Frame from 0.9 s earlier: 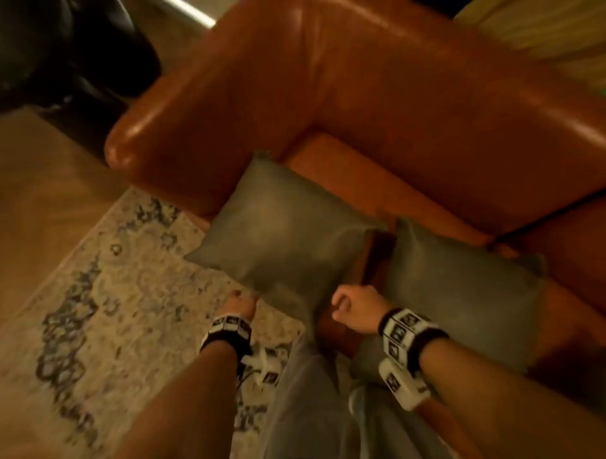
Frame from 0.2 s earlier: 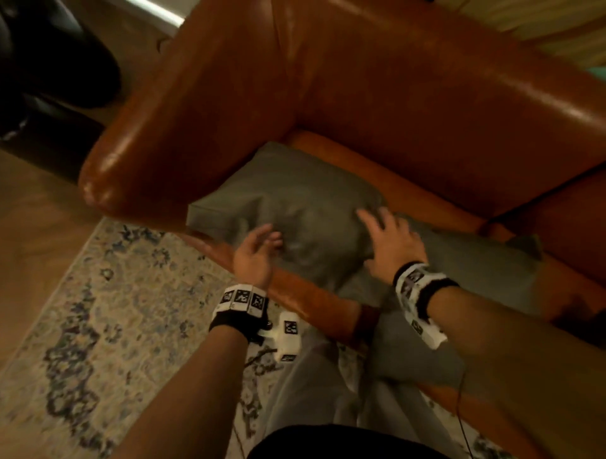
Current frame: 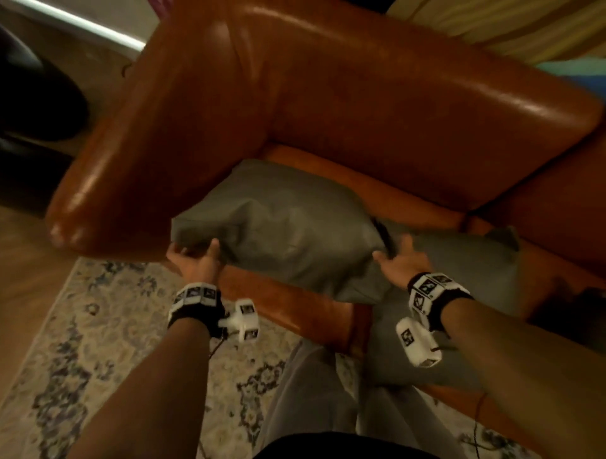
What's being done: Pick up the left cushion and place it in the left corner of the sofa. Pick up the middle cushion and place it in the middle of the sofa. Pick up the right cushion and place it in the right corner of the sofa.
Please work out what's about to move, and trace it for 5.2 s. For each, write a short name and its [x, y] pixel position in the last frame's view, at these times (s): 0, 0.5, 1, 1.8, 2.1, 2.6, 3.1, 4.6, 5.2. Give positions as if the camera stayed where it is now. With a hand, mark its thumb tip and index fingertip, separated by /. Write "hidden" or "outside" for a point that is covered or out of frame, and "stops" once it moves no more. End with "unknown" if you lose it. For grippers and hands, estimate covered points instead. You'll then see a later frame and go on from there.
grey cushion: [282, 227] [331, 146] [338, 156] stops
grey cushion: [450, 298] [450, 298] [450, 298] [503, 329] [479, 321] [490, 302] [542, 230] [512, 221] [512, 221]
left hand: [219, 241]/[187, 236] [252, 102]/[260, 121] [278, 149]/[268, 157] [449, 274]/[426, 257] [428, 306]/[396, 314] [460, 249]/[419, 248] [483, 201]/[457, 188] [581, 393]/[555, 369] [598, 347]/[568, 345]
right hand: [375, 253]/[400, 236] [439, 139]/[443, 137] [471, 189]/[478, 188] [504, 381]/[501, 383] [528, 294]/[536, 287] [556, 301]/[562, 310] outside outside outside

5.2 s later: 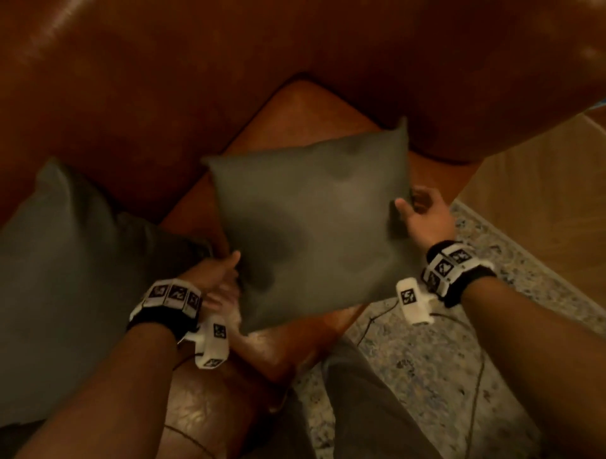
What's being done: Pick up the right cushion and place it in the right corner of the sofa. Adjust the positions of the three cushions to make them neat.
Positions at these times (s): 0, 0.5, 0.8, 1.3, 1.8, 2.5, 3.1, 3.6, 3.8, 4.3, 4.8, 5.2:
grey cushion: [66, 289] [66, 289] [66, 289] [66, 289] [66, 289] [66, 289] [66, 289] [19, 345] outside [21, 336] [41, 326] [54, 316]
grey cushion: [317, 227] [275, 176] [196, 113] [215, 109] stops
left hand: [241, 251]/[240, 272] [181, 195]/[181, 194] [100, 167]/[97, 167] [115, 341]/[113, 340] outside outside outside outside outside outside outside [185, 318]/[190, 314]
right hand: [395, 200]/[411, 194] [347, 91]/[357, 79] [265, 28]/[281, 11] [237, 286]/[223, 291] outside outside outside/[25, 457] [42, 253]/[89, 213] [39, 274]/[67, 224] [11, 286]/[71, 223] [45, 257]/[92, 215] [253, 176]/[268, 175]

